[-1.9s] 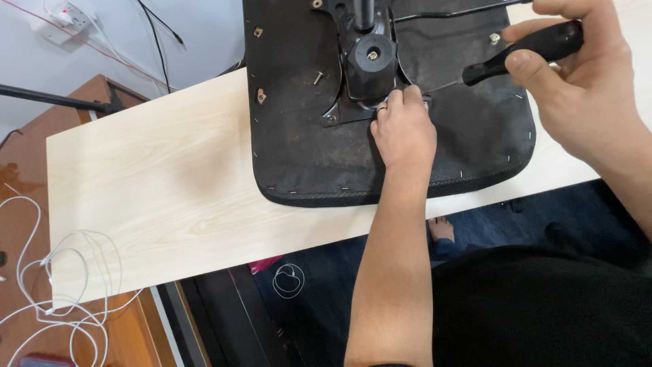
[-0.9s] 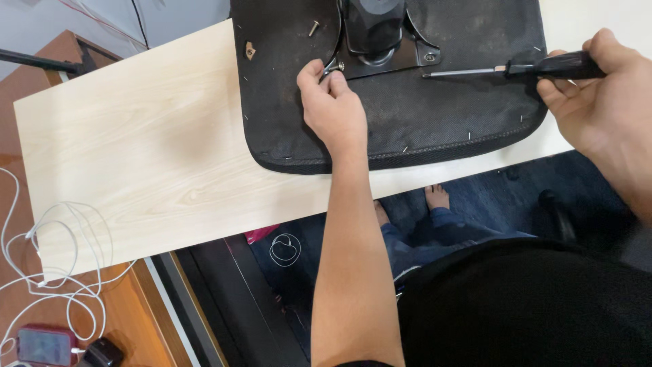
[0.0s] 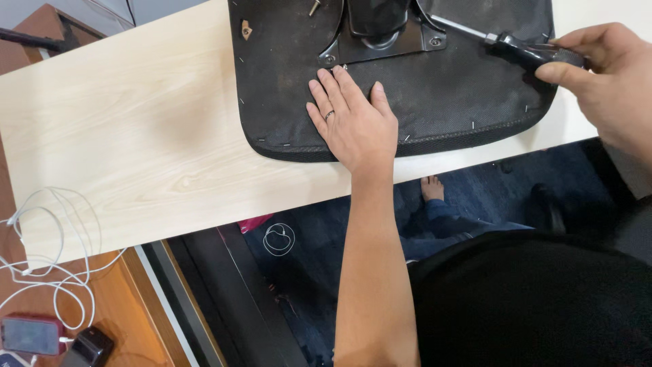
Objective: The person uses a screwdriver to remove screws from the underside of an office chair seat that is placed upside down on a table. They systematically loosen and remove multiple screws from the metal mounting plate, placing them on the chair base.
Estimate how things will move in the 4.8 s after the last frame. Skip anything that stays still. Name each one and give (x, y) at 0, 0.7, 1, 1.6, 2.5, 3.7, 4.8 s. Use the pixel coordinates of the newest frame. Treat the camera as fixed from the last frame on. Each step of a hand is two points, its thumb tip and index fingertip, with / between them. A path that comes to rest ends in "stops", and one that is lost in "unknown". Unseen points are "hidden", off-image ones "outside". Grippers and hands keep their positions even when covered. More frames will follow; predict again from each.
black-handled screwdriver: (509, 47) (487, 73) (430, 120) (425, 106) (484, 40) (452, 33) (469, 50)
black office chair seat with mounting plate: (389, 20) outside (349, 23) (331, 20) stops
left hand: (377, 86)/(334, 68) (348, 92)/(311, 68) (286, 100)/(244, 91) (351, 116)/(350, 95) (421, 90)/(420, 82) (420, 85)/(411, 77) (420, 81)/(411, 75)
right hand: (539, 71)/(559, 46) (501, 105)/(523, 83) (439, 161)/(457, 129) (451, 124)/(451, 105) (492, 58)/outside (463, 66)/outside (526, 70)/(550, 46)

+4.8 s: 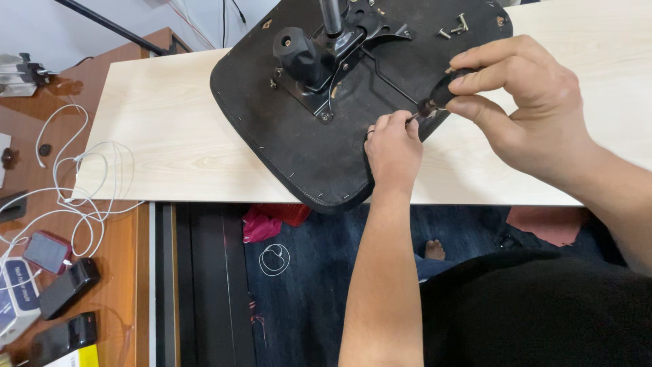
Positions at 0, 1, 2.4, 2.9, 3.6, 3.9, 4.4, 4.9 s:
black-handled screwdriver: (439, 96) (437, 82) (438, 83) (440, 82) (438, 95) (442, 86) (438, 96) (442, 92)
right hand: (450, 105)/(458, 88) (455, 78)/(446, 54) (458, 74)/(450, 49) (462, 73)/(450, 47) (445, 101)/(446, 70) (459, 81)/(453, 53) (450, 102)/(450, 68) (449, 99)/(451, 62)

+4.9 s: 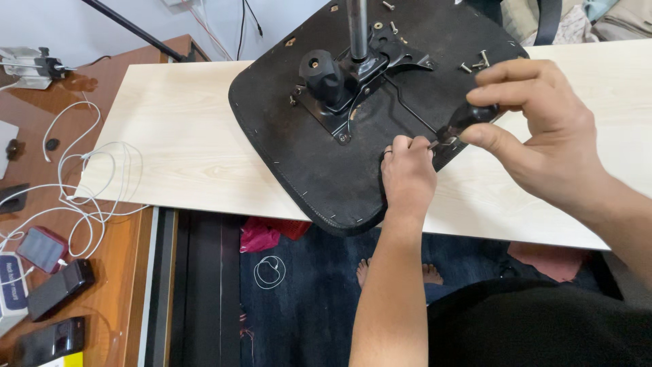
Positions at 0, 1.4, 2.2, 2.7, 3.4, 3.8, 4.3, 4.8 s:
right hand: (471, 130)/(475, 96) (478, 110)/(477, 90) (475, 121)/(478, 87) (477, 126)/(478, 94) (495, 109)/(489, 84) (486, 110)/(483, 86) (486, 113)/(490, 85) (458, 127)/(459, 106)

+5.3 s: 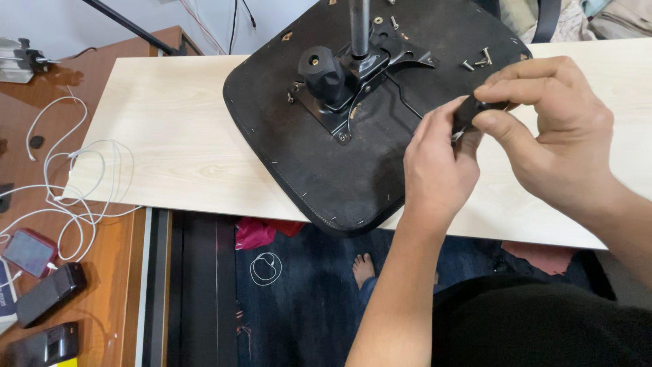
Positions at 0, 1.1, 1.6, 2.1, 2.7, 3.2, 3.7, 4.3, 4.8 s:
black-handled screwdriver: (465, 115) (472, 98) (480, 103) (477, 103) (481, 104) (470, 110) (468, 108) (465, 111) (459, 108)
left hand: (480, 127)/(465, 100) (487, 112)/(464, 87) (487, 121)/(478, 94) (494, 122)/(474, 89) (496, 125)/(483, 77) (482, 128)/(477, 94) (481, 126)/(470, 102) (484, 127)/(463, 109) (474, 126)/(452, 115)
right hand: (477, 114)/(482, 89) (475, 108)/(481, 64) (494, 103)/(501, 64) (491, 108)/(496, 68) (497, 114)/(499, 76) (486, 116)/(497, 78) (479, 111)/(490, 72) (469, 109)/(477, 75) (460, 108)/(468, 74)

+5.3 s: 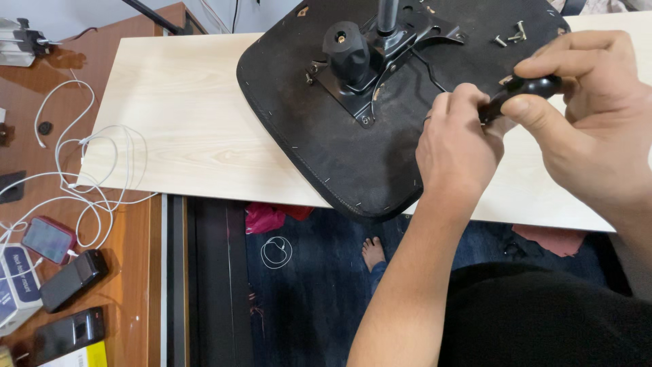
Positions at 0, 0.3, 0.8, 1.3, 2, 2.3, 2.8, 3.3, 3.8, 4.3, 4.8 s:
black-handled screwdriver: (499, 103) (512, 90) (516, 88) (514, 89) (514, 96) (508, 89) (515, 94) (516, 89) (510, 93) stops
left hand: (506, 120)/(484, 108) (515, 109)/(504, 90) (512, 112)/(507, 88) (510, 115)/(497, 96) (518, 117)/(493, 94) (505, 116)/(497, 92) (514, 117)/(497, 98) (512, 114)/(497, 93) (511, 112)/(492, 96) (507, 117)/(491, 100) (506, 113)/(488, 95)
right hand: (509, 102)/(525, 64) (529, 98)/(542, 57) (542, 92)/(553, 51) (539, 94)/(552, 53) (529, 98)/(541, 57) (526, 100)/(549, 53) (526, 98)/(546, 51) (532, 92)/(543, 51) (523, 100)/(543, 56) stops

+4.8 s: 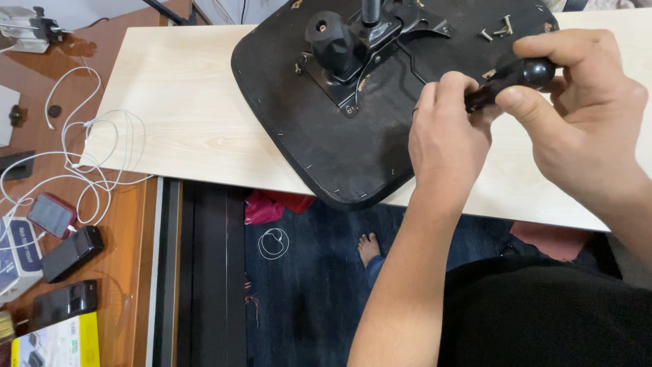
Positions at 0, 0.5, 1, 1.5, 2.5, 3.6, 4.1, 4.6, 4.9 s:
black-handled screwdriver: (493, 89) (500, 91) (499, 85) (493, 79) (498, 76) (494, 68) (497, 62) (494, 69) (494, 68)
left hand: (492, 107)/(474, 88) (498, 110)/(482, 87) (496, 104)/(487, 78) (494, 95)/(479, 77) (500, 93)/(479, 75) (494, 88)/(485, 66) (498, 85)/(481, 66) (499, 92)/(480, 69) (486, 97)/(484, 67)
right hand: (500, 94)/(517, 49) (508, 100)/(528, 55) (516, 93)/(532, 49) (514, 86)/(529, 37) (534, 68)/(534, 37) (522, 69)/(520, 44) (525, 58)/(527, 36) (507, 69)/(518, 36) (505, 79)/(515, 36)

